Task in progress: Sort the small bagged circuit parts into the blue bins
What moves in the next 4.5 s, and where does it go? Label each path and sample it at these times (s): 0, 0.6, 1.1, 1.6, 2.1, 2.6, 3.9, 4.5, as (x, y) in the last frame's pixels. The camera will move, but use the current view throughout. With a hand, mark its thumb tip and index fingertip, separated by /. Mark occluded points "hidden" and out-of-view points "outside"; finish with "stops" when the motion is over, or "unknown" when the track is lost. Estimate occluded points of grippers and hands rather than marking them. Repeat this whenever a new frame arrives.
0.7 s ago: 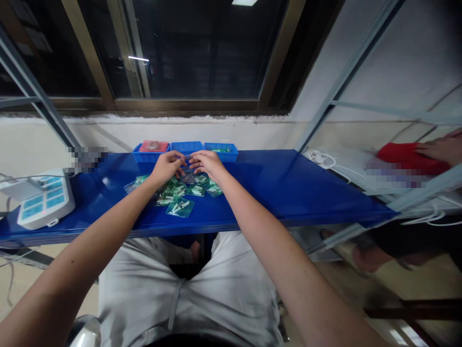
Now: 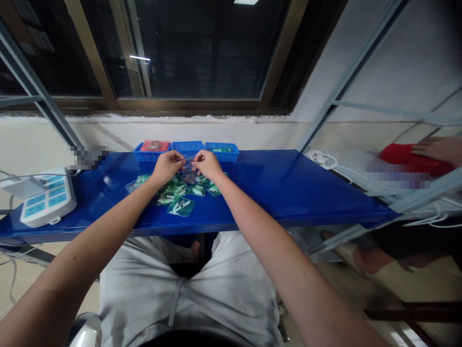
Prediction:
small clear bag of parts: (188, 164) (173, 149) hidden hidden hidden hidden hidden hidden
small clear bag of parts: hidden hidden hidden (183, 173) (187, 166) (187, 166) (183, 151) hidden
left hand: (188, 162)/(184, 161) (182, 153)/(181, 145) (188, 176)/(190, 170) (178, 174)/(182, 174) (184, 159)/(180, 166) (185, 160)/(182, 166) (183, 158)/(185, 151) (191, 176)/(191, 171)

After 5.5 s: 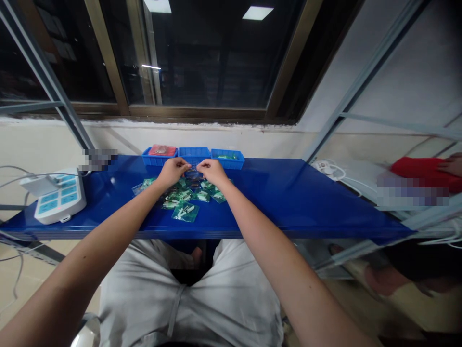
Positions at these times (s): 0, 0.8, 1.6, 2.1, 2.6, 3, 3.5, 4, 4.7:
small clear bag of parts: (193, 171) (194, 172) (194, 170) (194, 170) (187, 154) hidden hidden hidden hidden
left hand: (192, 165)/(188, 169) (192, 170)/(190, 172) (192, 166)/(193, 166) (189, 170)/(190, 169) (190, 163)/(191, 152) (190, 168)/(192, 156) (195, 179)/(197, 178) (191, 170)/(194, 173) (193, 169)/(192, 163)

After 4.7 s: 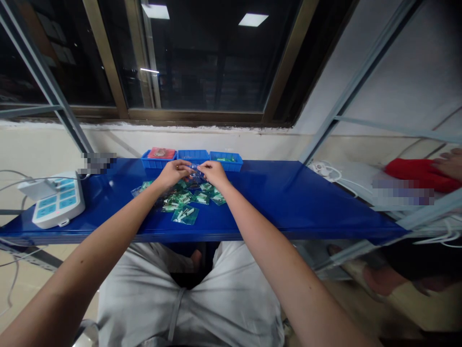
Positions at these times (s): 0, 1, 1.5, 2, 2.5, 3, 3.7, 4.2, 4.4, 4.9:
small clear bag of parts: hidden hidden hidden hidden hidden (195, 180) (193, 170) stops
left hand: (192, 172)/(192, 165) (191, 167)/(190, 169) (192, 171)/(190, 170) (192, 170)/(190, 169) (191, 166)/(191, 153) (191, 183)/(196, 180) (191, 169)/(190, 170) (188, 167)/(188, 169) (189, 166)/(188, 168) (191, 171)/(190, 171)

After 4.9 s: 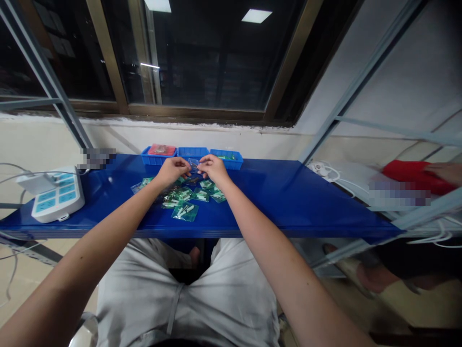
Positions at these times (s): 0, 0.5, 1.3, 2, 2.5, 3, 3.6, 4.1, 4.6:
small clear bag of parts: hidden hidden hidden (195, 170) (195, 169) (194, 168) (193, 164) (186, 161) (180, 151)
left hand: (191, 169)/(190, 169) (190, 169)/(190, 168) (191, 174)/(194, 165) (193, 169)/(196, 169) (192, 165)/(191, 169) (192, 164)/(191, 168) (192, 165)/(190, 164) (187, 162)/(185, 166) (183, 151)/(183, 152)

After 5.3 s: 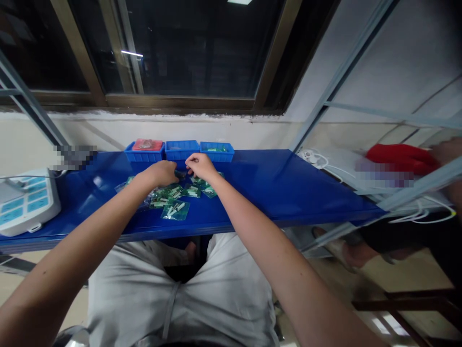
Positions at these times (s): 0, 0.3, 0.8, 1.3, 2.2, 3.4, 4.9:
green bag of circuit parts: hidden (177, 177) (183, 167) (183, 164) (182, 158) (211, 147) (211, 151)
left hand: (178, 180)/(176, 174) (176, 177)/(177, 172) (182, 161)/(179, 160) (179, 162)/(175, 164) (180, 163)/(174, 154) (182, 173)/(184, 175) (185, 175)/(188, 175)
right hand: (188, 163)/(187, 165) (188, 163)/(187, 165) (187, 160)/(189, 164) (188, 159)/(191, 163) (182, 161)/(188, 151) (218, 151)/(213, 144) (198, 161)/(201, 149)

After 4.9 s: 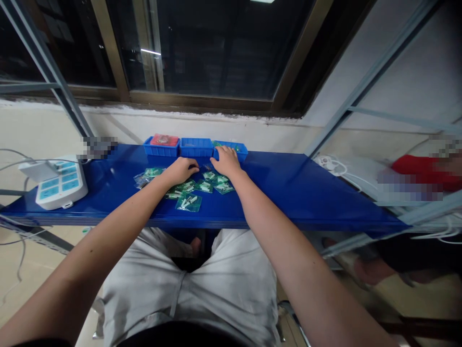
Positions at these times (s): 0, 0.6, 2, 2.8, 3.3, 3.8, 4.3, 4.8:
small clear bag of parts: hidden (198, 167) (198, 158) (197, 155) hidden hidden hidden hidden
left hand: (198, 170)/(201, 170) (198, 167)/(197, 170) (197, 157)/(195, 159) (195, 159)/(193, 158) (193, 155)/(196, 141) (183, 156)/(187, 156) (192, 168)/(194, 169) (195, 168)/(196, 169)
right hand: (211, 158)/(214, 146) (213, 157)/(218, 147) (200, 153)/(201, 156) (201, 159)/(203, 153) (202, 158)/(201, 159) (204, 158)/(202, 160) (205, 172)/(205, 169) (204, 169)/(205, 170)

